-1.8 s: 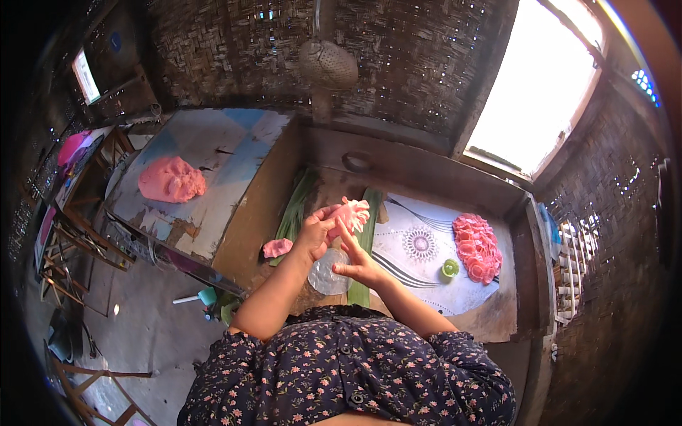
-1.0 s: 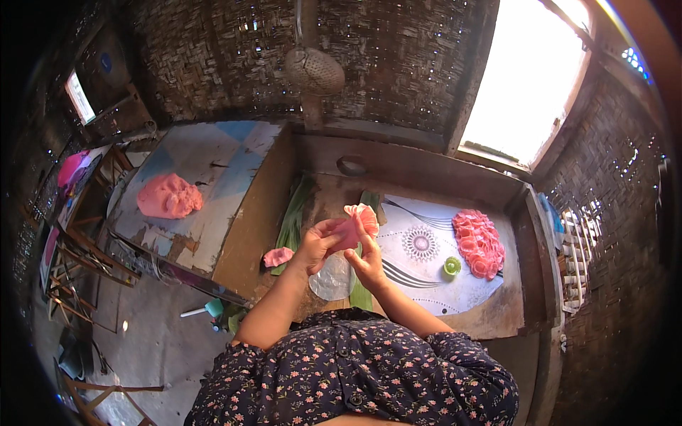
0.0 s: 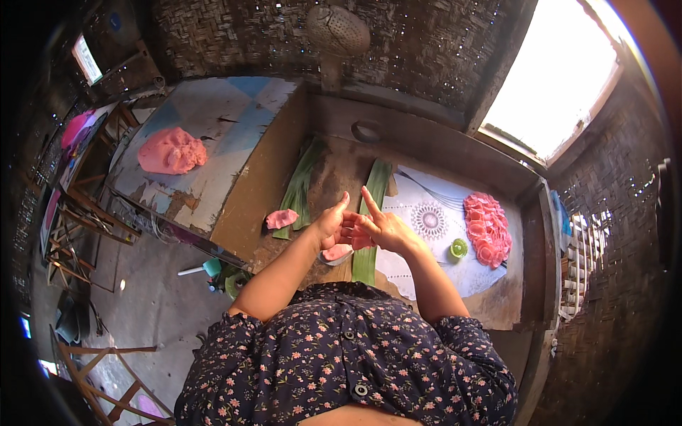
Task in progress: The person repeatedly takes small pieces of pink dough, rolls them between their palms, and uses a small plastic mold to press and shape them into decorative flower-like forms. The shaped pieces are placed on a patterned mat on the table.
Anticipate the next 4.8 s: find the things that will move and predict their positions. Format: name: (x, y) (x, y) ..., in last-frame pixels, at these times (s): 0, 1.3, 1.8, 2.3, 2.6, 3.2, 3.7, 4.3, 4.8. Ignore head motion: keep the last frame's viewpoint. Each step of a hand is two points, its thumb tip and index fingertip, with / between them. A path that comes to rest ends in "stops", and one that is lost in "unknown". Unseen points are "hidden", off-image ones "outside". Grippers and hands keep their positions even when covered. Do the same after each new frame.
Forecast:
pleated pink dough flower: (355, 230) (365, 221) (361, 230) (362, 231) (361, 232) (357, 233) (376, 216) (420, 215) (418, 220)
left hand: (343, 191)/(364, 220) (329, 179)/(358, 209) (332, 181)/(357, 216) (341, 188)/(361, 220) (344, 187)/(361, 221) (345, 189)/(360, 219) (362, 219)/(359, 190) (328, 207)/(330, 201) (309, 221)/(314, 218)
right hand: (357, 217)/(368, 188) (377, 207)/(372, 204) (368, 219)/(362, 209) (370, 224)/(365, 210) (368, 226)/(364, 207) (362, 227)/(357, 200) (384, 204)/(382, 185) (413, 203)/(420, 192) (428, 226)/(437, 212)

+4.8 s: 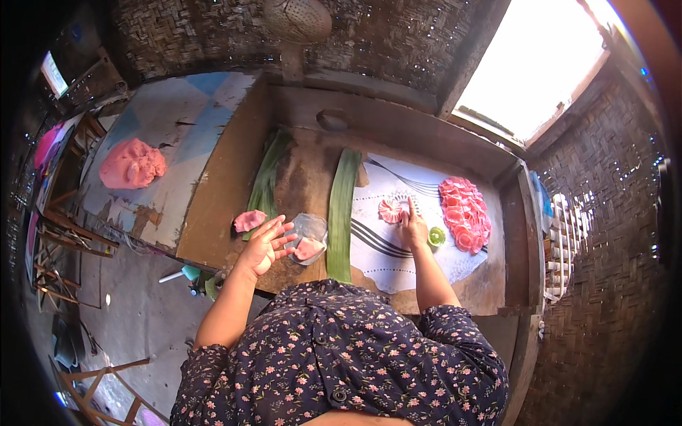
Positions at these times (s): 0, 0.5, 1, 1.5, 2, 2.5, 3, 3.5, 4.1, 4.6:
left hand: (276, 222)/(282, 218) (266, 227)/(272, 223) (271, 224)/(278, 221) (284, 183)/(313, 169) (238, 197)/(259, 142) (159, 211)/(170, 147) (184, 240)/(194, 167) (184, 241)/(217, 155) (226, 209)/(173, 160) (299, 224)/(294, 216)
right hand: (403, 214)/(411, 199) (451, 215)/(451, 221) (441, 253)/(439, 235) (309, 237)/(316, 193) (256, 150)/(276, 91) (213, 208)/(206, 147) (164, 237)/(160, 128) (175, 296)/(139, 176) (259, 254)/(214, 194) (304, 247)/(301, 239)

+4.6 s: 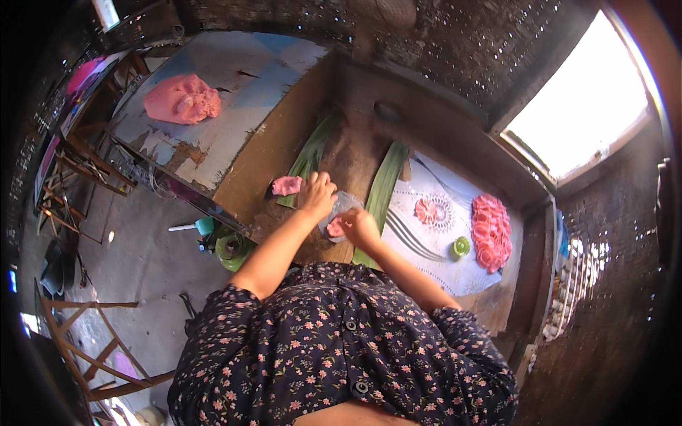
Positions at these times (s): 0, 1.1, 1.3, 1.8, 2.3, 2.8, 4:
small pink dough rosette: (337, 227) (365, 214) (358, 205) (376, 236) (369, 237) (380, 203) (419, 231)
round clear plastic sheet: (342, 214) (355, 193) (354, 192) (362, 224) (358, 228) (366, 197) (354, 222)
left hand: (336, 201)/(333, 192) (353, 178)/(353, 165) (342, 177)/(341, 163) (347, 266)/(360, 269) (351, 270)/(359, 273) (348, 278)/(356, 282) (342, 224)/(337, 189)
right hand: (336, 225)/(335, 217) (370, 203)/(365, 202) (358, 207)/(353, 198) (369, 233)/(376, 234) (364, 244)/(376, 227) (374, 206)/(383, 195) (441, 210)/(420, 221)

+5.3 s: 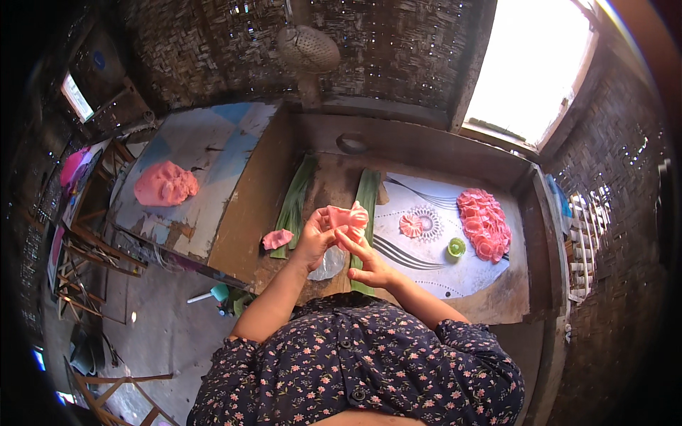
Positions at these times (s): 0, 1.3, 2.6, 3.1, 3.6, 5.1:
small pink dough rosette: (347, 218) (352, 253) (347, 245) (337, 241) (330, 228) (340, 233)
left hand: (344, 226)/(336, 211) (334, 215)/(361, 242) (331, 216)/(355, 234) (321, 214)/(344, 226) (307, 211)/(329, 213) (345, 237)/(344, 227)
right hand: (346, 279)/(337, 232) (389, 234)/(355, 215) (363, 231)/(362, 214) (362, 256)/(360, 252) (357, 266)/(351, 250) (354, 235)/(350, 220)

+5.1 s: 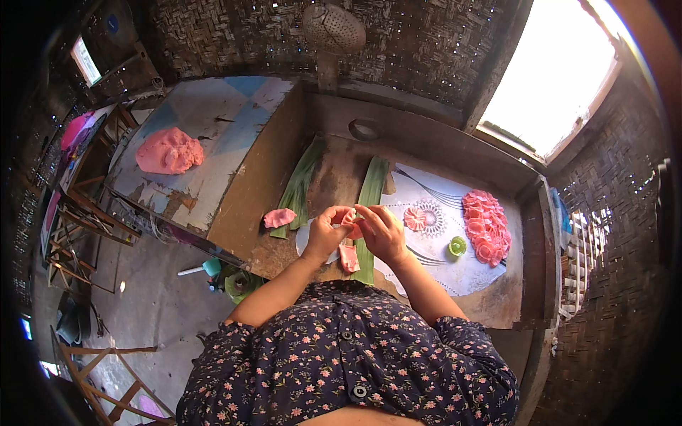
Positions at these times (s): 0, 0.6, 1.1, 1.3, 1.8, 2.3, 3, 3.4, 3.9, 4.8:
left hand: (352, 223)/(351, 212) (353, 229)/(354, 213) (353, 227)/(348, 210) (352, 228)/(348, 211) (354, 233)/(347, 214) (354, 227)/(348, 214) (340, 221)/(334, 208) (334, 219)/(330, 207) (323, 208)/(328, 210) (317, 216)/(332, 219)
right hand: (362, 221)/(360, 205) (358, 224)/(351, 194) (357, 223)/(358, 188) (357, 224)/(358, 189) (356, 225)/(352, 194) (360, 221)/(356, 193) (365, 216)/(368, 191) (360, 225)/(365, 210) (357, 227)/(357, 226) (353, 221)/(354, 215)

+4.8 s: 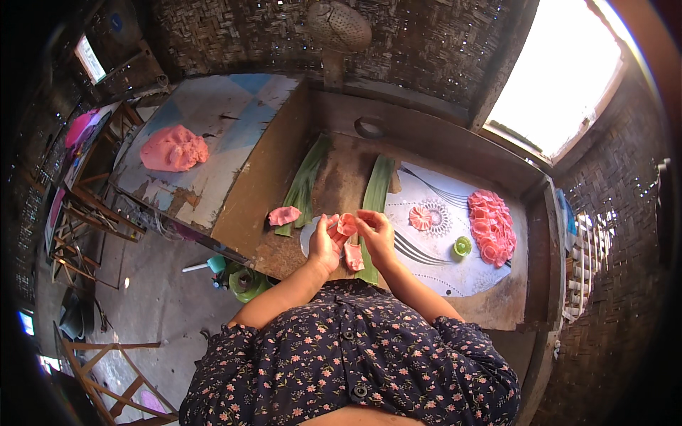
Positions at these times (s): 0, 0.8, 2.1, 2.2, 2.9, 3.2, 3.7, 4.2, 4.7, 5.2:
pleated pink dough flower: (420, 218) (420, 218) (420, 218) (420, 218) (420, 218) (420, 218) (420, 218) (420, 218) (420, 218) (327, 219)
small pink dough rosette: (345, 225) (336, 221) (352, 238) (352, 238) (339, 226) (343, 226) (356, 214) (444, 222) (440, 212) (355, 195)
left hand: (321, 214)/(337, 217) (320, 212)/(336, 213) (329, 220)/(345, 225) (329, 220)/(345, 225) (320, 222)/(338, 222) (321, 220)/(338, 220) (317, 214)/(334, 214) (321, 218)/(336, 221) (323, 218)/(337, 221) (329, 206)/(343, 197)
right hand: (358, 220)/(359, 214) (369, 220)/(367, 216) (356, 234)/(354, 217) (353, 238)/(351, 217) (359, 243)/(350, 221) (351, 245)/(345, 224) (365, 236)/(353, 216) (441, 216)/(446, 203) (431, 220)/(440, 209) (355, 216)/(351, 193)

